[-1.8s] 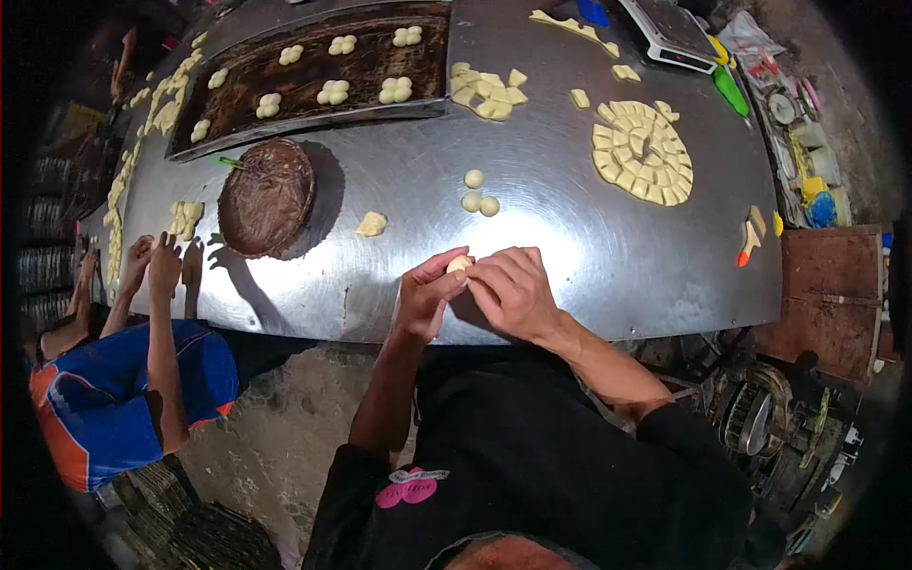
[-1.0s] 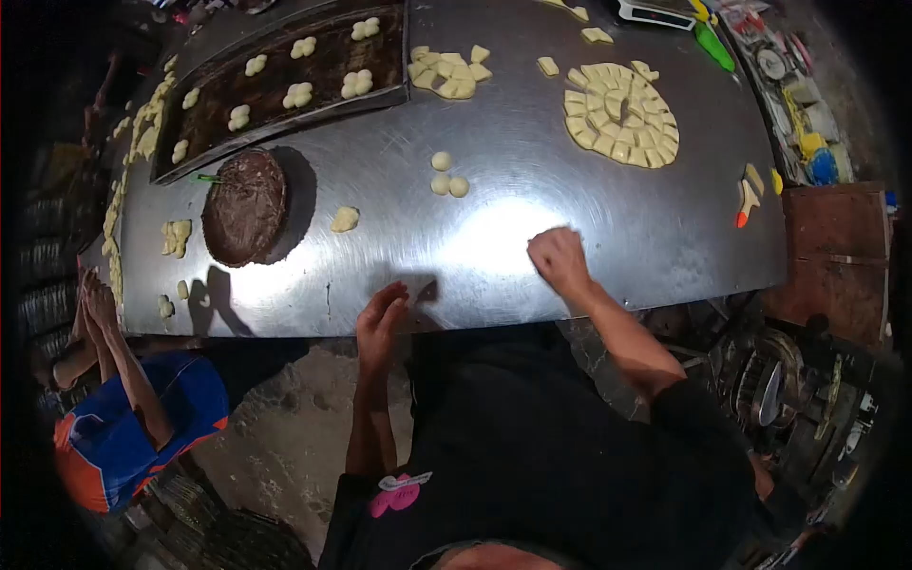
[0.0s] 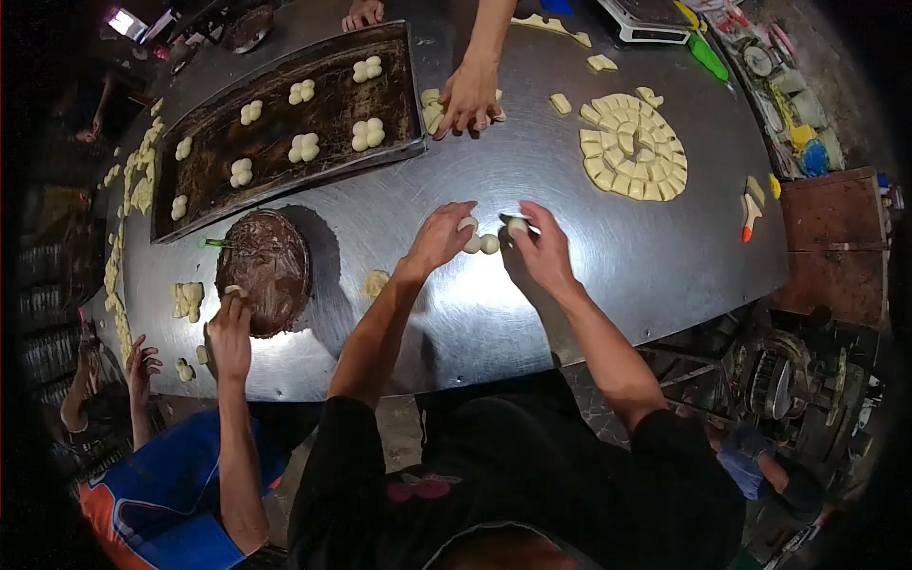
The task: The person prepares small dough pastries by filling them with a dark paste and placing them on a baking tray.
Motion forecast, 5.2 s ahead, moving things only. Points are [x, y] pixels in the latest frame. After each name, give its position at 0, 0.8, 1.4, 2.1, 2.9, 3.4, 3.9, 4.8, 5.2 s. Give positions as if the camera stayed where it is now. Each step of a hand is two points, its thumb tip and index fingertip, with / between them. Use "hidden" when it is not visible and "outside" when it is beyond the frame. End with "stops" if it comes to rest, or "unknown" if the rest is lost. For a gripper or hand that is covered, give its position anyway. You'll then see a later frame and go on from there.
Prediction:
cluster of dough balls: [476, 237] [490, 269] [320, 221] [199, 191] [229, 175] [248, 168] stops
left hand: [470, 229]/[475, 201] [493, 279]/[483, 223] [400, 392]/[385, 374] [286, 437]/[284, 425] [204, 174]/[208, 164] [243, 158]/[250, 155] [301, 130]/[310, 129] [350, 107]/[351, 97] [530, 187]/[527, 176]
right hand: [517, 228]/[524, 203] [496, 291]/[497, 236] [503, 289]/[489, 280] [187, 193]/[193, 186] [245, 158]/[250, 142] [255, 157]/[255, 146] [312, 129]/[314, 125] [408, 125]/[404, 115] [650, 218]/[659, 210]

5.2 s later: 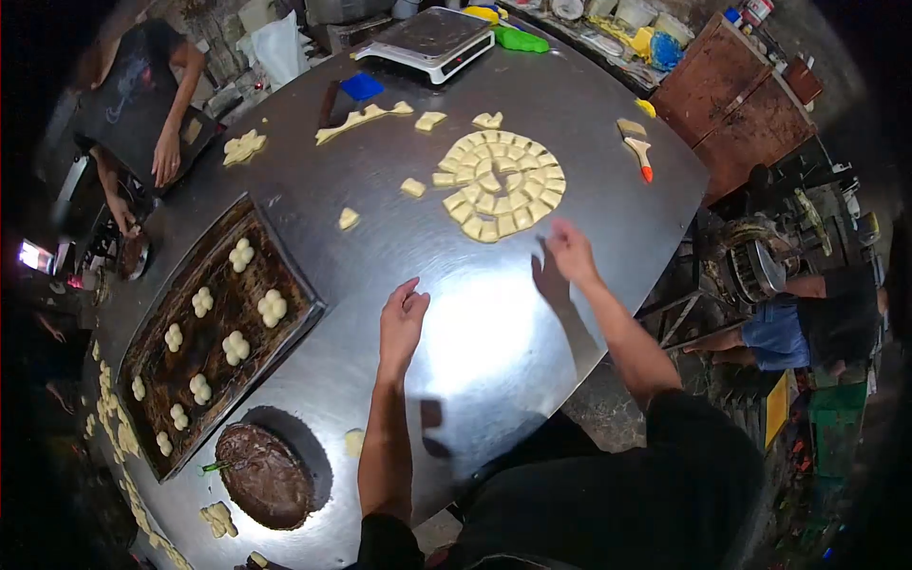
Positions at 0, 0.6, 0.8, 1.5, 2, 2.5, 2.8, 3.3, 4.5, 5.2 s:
batch of cut dough pieces: [503, 209] [510, 210] [508, 211] [441, 361] stops
rectangular dough piece: [413, 187] [413, 187] [413, 187] [405, 186] [431, 311] hidden hidden hidden hidden hidden
triangular dough piece: [348, 218] [348, 218] [348, 218] [348, 218] [333, 284] [362, 399] stops
small dough piece: hidden hidden hidden hidden hidden [408, 458] [435, 460] [450, 463] [286, 479] [353, 520]
left hand: [423, 294]/[416, 282] [482, 207]/[468, 193] [503, 197]/[490, 186] [416, 485]/[393, 479] [434, 520]/[426, 509] [394, 465]/[400, 444] [431, 459]/[416, 449] [455, 470]/[441, 456] [372, 562]/[361, 553] [351, 538]/[349, 529]
right hand: [547, 239]/[551, 224] [533, 184]/[534, 180] [512, 186]/[517, 172] [406, 188]/[403, 176] [339, 281]/[329, 275] [416, 463]/[401, 459] [445, 466]/[427, 452] [457, 457]/[456, 450] [286, 472]/[278, 480] [353, 505]/[337, 499]

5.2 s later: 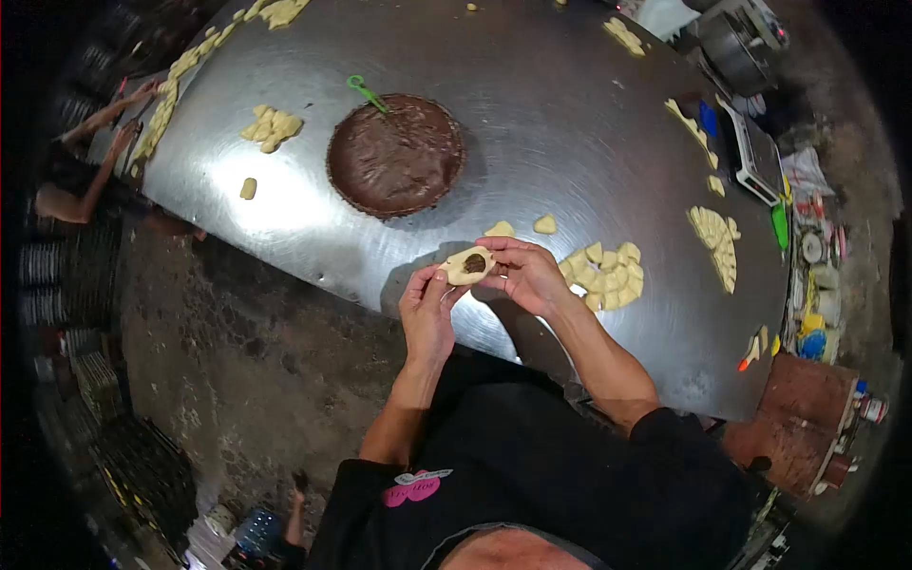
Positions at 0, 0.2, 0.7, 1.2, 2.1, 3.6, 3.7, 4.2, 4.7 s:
triangular dough piece: [544, 224] [544, 224] [544, 224] [544, 224] hidden [456, 322] [456, 324] [586, 329] [504, 254]
small dough piece: [469, 265] [500, 277] [507, 297] [488, 286] hidden [539, 223] [544, 226] stops
left hand: [442, 273]/[448, 266] [500, 294]/[498, 277] [508, 307]/[511, 287] [494, 287]/[504, 273] [534, 229]/[532, 222] [453, 319]/[452, 306] [454, 320]/[454, 314] [584, 317]/[587, 307] [518, 312]/[511, 281]
right hand: [495, 257]/[478, 239] [526, 296]/[527, 262] [532, 299]/[529, 290] [514, 284]/[516, 277] [623, 350]/[622, 349] [545, 229]/[551, 208] [547, 235]/[554, 216] [598, 327]/[594, 322] [508, 250]/[512, 218]

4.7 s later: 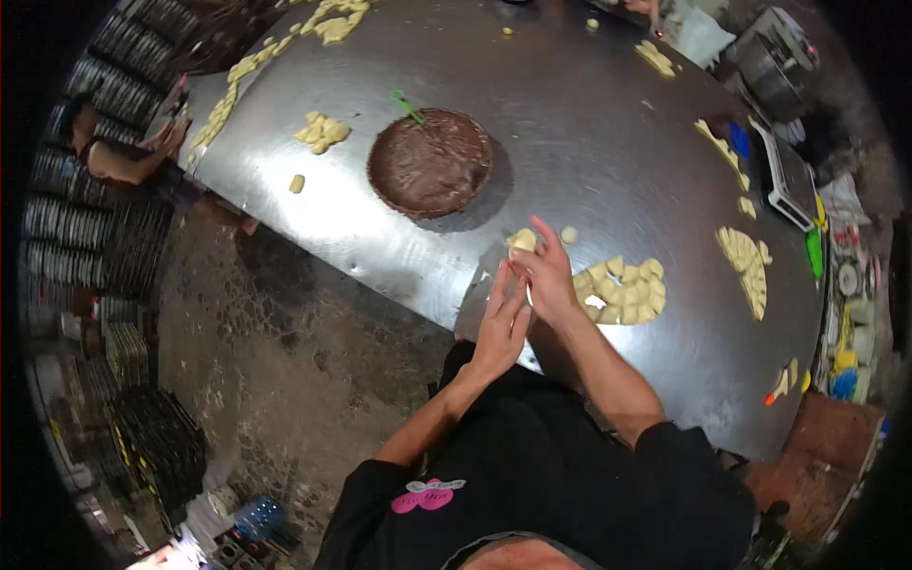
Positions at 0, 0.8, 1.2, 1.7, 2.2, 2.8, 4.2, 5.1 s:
triangular dough piece: [519, 254] [444, 209] [488, 277] [542, 319] [483, 295] [486, 277] [644, 360] [628, 313]
small dough piece: hidden hidden hidden hidden hidden hidden [574, 310] [526, 297]
left hand: [526, 307]/[521, 277] [420, 262]/[430, 252] [467, 276]/[469, 270] [530, 317]/[531, 312] [477, 291]/[482, 279] [481, 274]/[493, 265] [564, 312]/[562, 300] [512, 321]/[518, 309]
right hand: [521, 248]/[529, 221] [447, 201]/[431, 199] [496, 253]/[480, 255] [553, 326]/[547, 310] [495, 300]/[493, 289] [503, 282]/[504, 273] [648, 371]/[650, 367] [655, 366]/[657, 366]

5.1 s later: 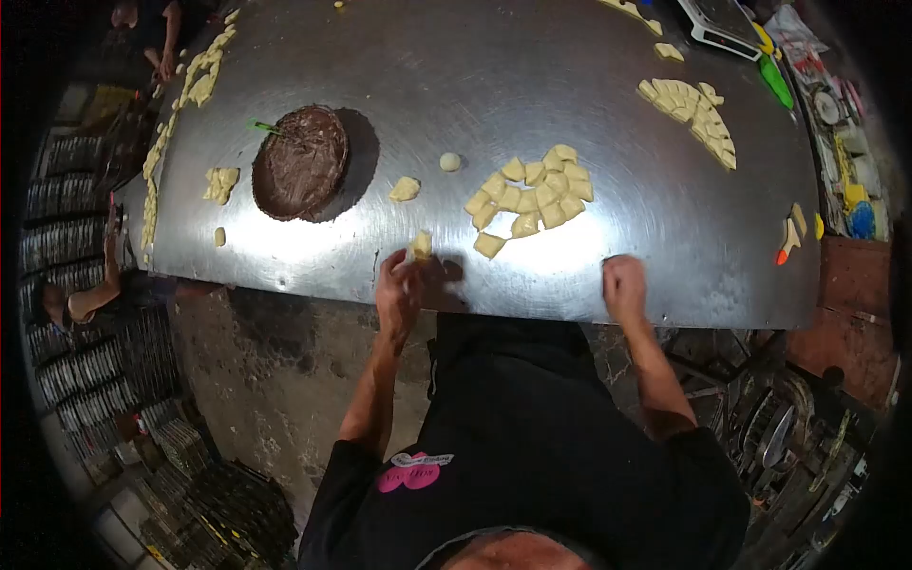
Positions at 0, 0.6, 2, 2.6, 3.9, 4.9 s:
triangular dough piece: [541, 217] [507, 186] [468, 163] stops
small dough piece: [422, 245] [429, 260] [316, 183] [319, 192] [410, 255] hidden
square dough piece: [489, 245] [489, 245] [489, 245] [489, 245] [489, 245] [456, 265]
left hand: [418, 274]/[419, 260] [429, 265]/[423, 249] [351, 286]/[344, 266] [303, 280]/[306, 267] [416, 264]/[415, 246] [450, 265]/[452, 257]
right hand: [608, 263]/[610, 262] [502, 191]/[510, 164] [316, 187]/[300, 167] [312, 191]/[307, 192] [411, 267]/[405, 260] [573, 251]/[577, 252]

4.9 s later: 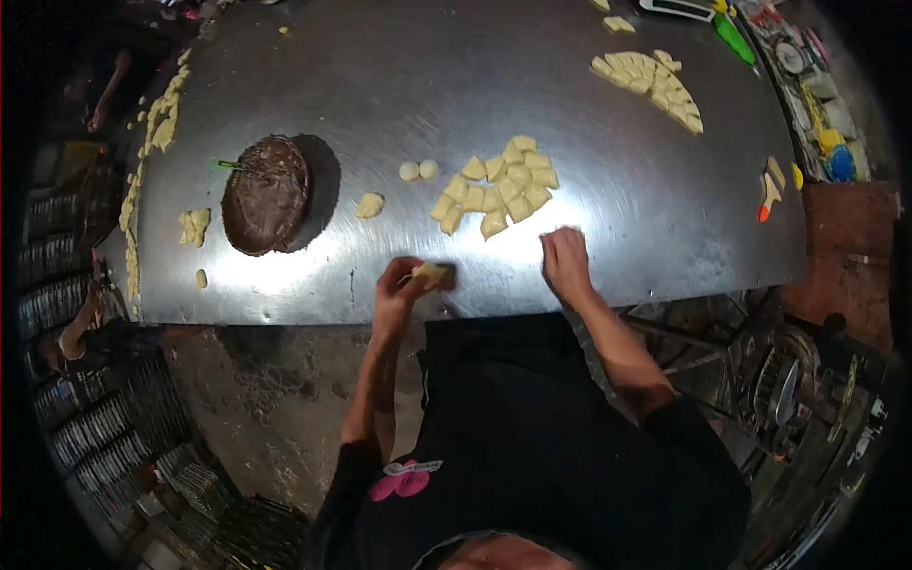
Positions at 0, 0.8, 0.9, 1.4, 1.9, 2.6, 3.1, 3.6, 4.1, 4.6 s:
small dough piece: hidden [575, 251] [552, 210] [405, 157] stops
square dough piece: [429, 274] [344, 284] [335, 291] [355, 298] [429, 257] [330, 235] [285, 225] [323, 259] [315, 300] [296, 287]
left hand: [422, 275]/[423, 266] [333, 285]/[336, 273] [325, 291]/[328, 282] [339, 296]/[341, 287] [406, 254]/[407, 240] [310, 309]/[306, 293] [293, 302]/[295, 291] [305, 281]/[307, 270] [304, 304]/[302, 294] [281, 290]/[290, 274]
right hand: [545, 241]/[549, 241] [570, 256]/[571, 243] [540, 220]/[546, 205] [386, 167]/[386, 148] [435, 251]/[427, 239] [273, 214]/[255, 220] [277, 224]/[267, 226] [323, 252]/[300, 245] [299, 297]/[294, 286] [287, 289]/[276, 281]

